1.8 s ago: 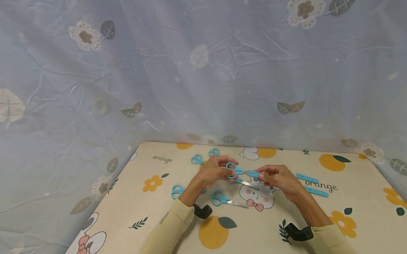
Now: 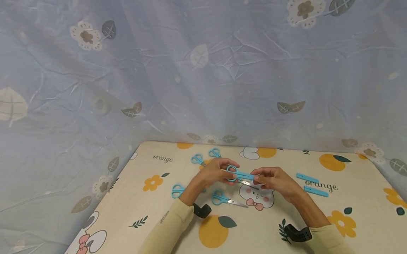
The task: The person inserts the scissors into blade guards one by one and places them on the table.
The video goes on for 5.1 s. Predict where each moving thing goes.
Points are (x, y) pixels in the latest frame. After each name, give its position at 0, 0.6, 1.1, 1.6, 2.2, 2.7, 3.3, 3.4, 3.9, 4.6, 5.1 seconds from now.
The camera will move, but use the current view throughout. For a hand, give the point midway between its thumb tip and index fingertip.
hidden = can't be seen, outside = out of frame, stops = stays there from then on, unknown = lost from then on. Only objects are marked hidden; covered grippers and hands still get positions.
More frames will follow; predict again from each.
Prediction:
blue-handled scissors: (237, 174) (236, 173) (234, 172) (224, 168) (211, 168) (199, 169) (188, 173) (186, 174) stops
blue blade guard: (250, 177) (249, 176) (248, 176) (240, 172) (227, 172) (213, 172) (202, 175) (200, 176) (200, 178) stops
left hand: (236, 171) (234, 170) (230, 169) (220, 164) (207, 164) (194, 165) (184, 169) stops
right hand: (251, 175) (252, 175) (253, 175) (255, 174) (265, 178) (273, 180) (282, 183) (284, 183) (288, 181) (293, 179) (294, 178)

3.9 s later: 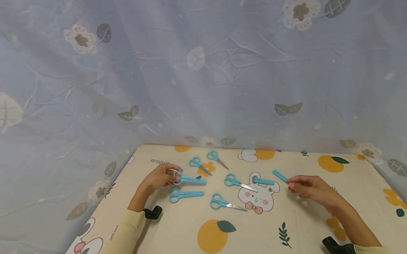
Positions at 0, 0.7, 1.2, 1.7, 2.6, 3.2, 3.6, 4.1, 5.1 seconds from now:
left hand: (180, 174) (180, 175) (181, 173) (181, 174) (190, 160) (199, 155) (199, 158) (196, 161) (196, 167)
right hand: (287, 183) (292, 181) (293, 180) (294, 180) (288, 175) (283, 172) (281, 174) (280, 176) (280, 179)

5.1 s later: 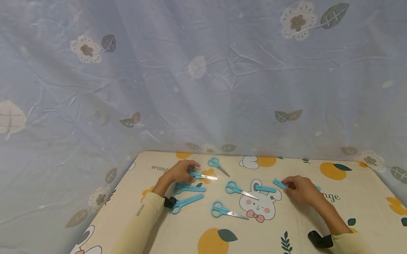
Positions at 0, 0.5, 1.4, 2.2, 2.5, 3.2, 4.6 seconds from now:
blue-handled scissors: (199, 176) (199, 175) (200, 176) (203, 173) (207, 174) (216, 176) (229, 178)
blue blade guard: (281, 185) (281, 185) (280, 183) (276, 185) (274, 186) (272, 187) (263, 184)
left hand: (197, 174) (197, 174) (197, 173) (199, 168) (203, 170) (212, 172) (226, 173)
right hand: (282, 186) (282, 186) (280, 183) (279, 185) (276, 185) (273, 186) (264, 182)

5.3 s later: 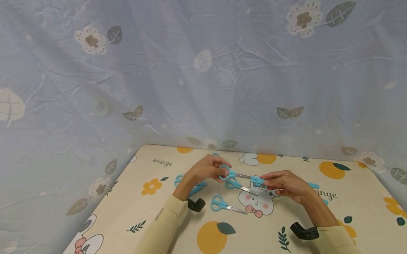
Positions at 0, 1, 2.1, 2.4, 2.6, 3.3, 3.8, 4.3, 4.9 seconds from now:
blue-handled scissors: (232, 174) (236, 176) (238, 178) stops
blue blade guard: (259, 181) (255, 180) (254, 181) (254, 181) (254, 181) (253, 182) stops
left hand: (228, 169) (232, 172) (235, 175) stops
right hand: (259, 179) (255, 179) (255, 180) (255, 180) (254, 179) (254, 180) (253, 181) (253, 182) (250, 182)

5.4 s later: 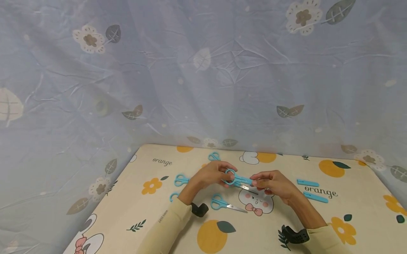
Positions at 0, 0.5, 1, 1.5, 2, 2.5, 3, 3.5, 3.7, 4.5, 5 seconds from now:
blue-handled scissors: (237, 179) (233, 176) (226, 173) (207, 170) (194, 169) (188, 169) stops
blue blade guard: (249, 181) (247, 180) (242, 178) (221, 173) (206, 172) (200, 172) (199, 171) stops
left hand: (235, 174) (228, 170) (222, 167) (203, 164) (189, 163) (184, 164) (183, 162) (180, 160) (181, 159) (210, 185) (219, 193)
right hand: (250, 180) (251, 179) (252, 179) (263, 183) (276, 184) (287, 182) (302, 182) (313, 186) (312, 187) (312, 195) (313, 195)

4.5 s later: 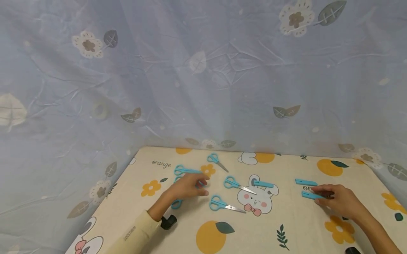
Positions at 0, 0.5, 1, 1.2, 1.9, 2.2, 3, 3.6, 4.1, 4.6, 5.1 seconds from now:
blue-handled scissors: (225, 205) (225, 205) (225, 205) (225, 206) (225, 207) (225, 206) (224, 202) (222, 199) (224, 199) (221, 193) (219, 190)
blue blade guard: (313, 195) (313, 196) (312, 196) (312, 197) (312, 194) (310, 194) (303, 195) (297, 194) stops
left hand: (208, 186) (218, 193) (219, 199) (219, 200) (218, 202) (218, 203) (218, 198) (217, 194) (218, 193) (215, 188) (213, 186)
right hand: (310, 194) (311, 194) (311, 197) (311, 197) (311, 193) (309, 193) (304, 192) (299, 192) stops

